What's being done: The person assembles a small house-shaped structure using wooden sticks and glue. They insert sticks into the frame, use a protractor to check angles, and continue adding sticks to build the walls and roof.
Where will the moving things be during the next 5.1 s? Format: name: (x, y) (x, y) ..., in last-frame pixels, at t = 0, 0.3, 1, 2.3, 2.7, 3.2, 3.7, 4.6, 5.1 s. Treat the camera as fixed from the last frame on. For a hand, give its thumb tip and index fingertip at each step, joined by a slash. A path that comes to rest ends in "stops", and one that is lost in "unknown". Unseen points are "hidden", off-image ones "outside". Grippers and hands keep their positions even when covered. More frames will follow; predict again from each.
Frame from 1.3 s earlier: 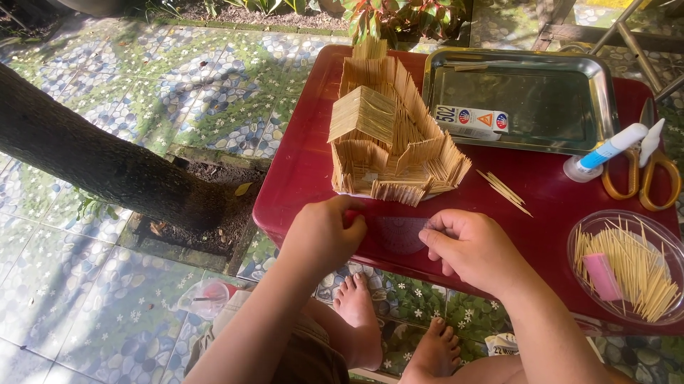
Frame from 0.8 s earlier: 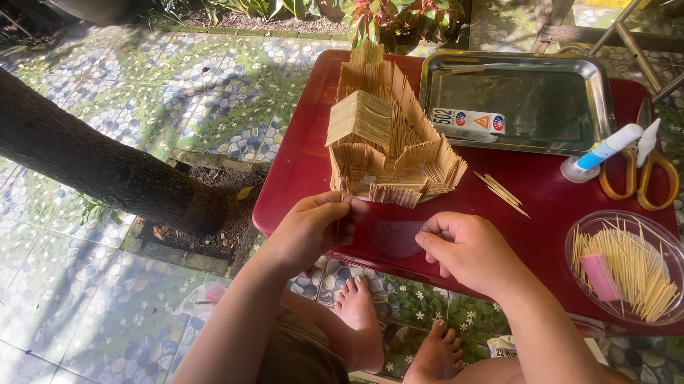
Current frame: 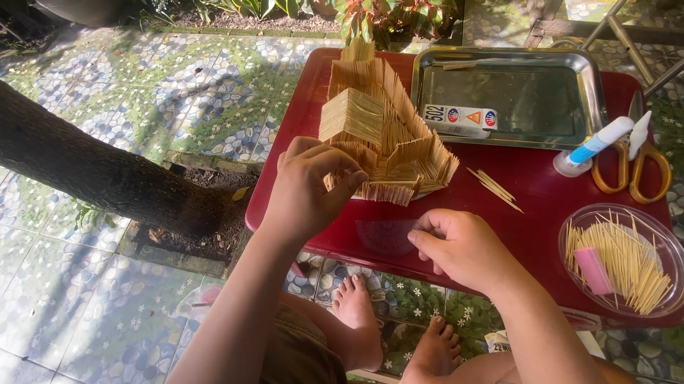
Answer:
clear plastic protractor: (386, 236) (388, 236) (389, 236) (413, 246) (510, 190) (555, 194) (544, 190) (525, 185) (525, 185)
single wooden toothpick: (360, 178) (375, 182) (376, 182) (374, 201) hidden hidden hidden hidden hidden
left hand: (362, 176)/(355, 177) (358, 180)/(350, 180) (352, 181)/(343, 181) (370, 174)/(377, 171) (282, 114)/(291, 108) (306, 127)/(313, 134) (306, 137)/(320, 139) (305, 178)/(306, 170) (325, 202)/(315, 178)
right hand: (412, 236)/(414, 246) (413, 236)/(415, 247) (414, 236)/(414, 246) (434, 229)/(431, 238) (536, 174)/(527, 179) (569, 175)/(562, 167) (548, 182)/(565, 161) (474, 197)/(468, 192) (455, 204)/(457, 173)

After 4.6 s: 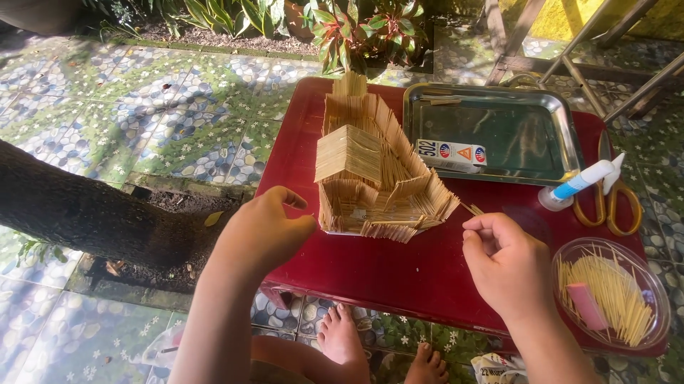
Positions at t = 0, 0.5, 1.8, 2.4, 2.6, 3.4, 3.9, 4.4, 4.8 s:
wooden stick house model: (373, 164) (372, 165) (351, 150) stops
left hand: (307, 224)/(303, 211) (323, 243)/(309, 216) (382, 245)/(380, 275) (406, 260)/(414, 271) (407, 260)/(415, 269) stops
right hand: (473, 237)/(466, 230) (456, 244)/(453, 211) (500, 220)/(493, 195) (514, 217)/(503, 200) (506, 219)/(496, 202) (506, 220)/(497, 203) (502, 221)/(493, 204) stops

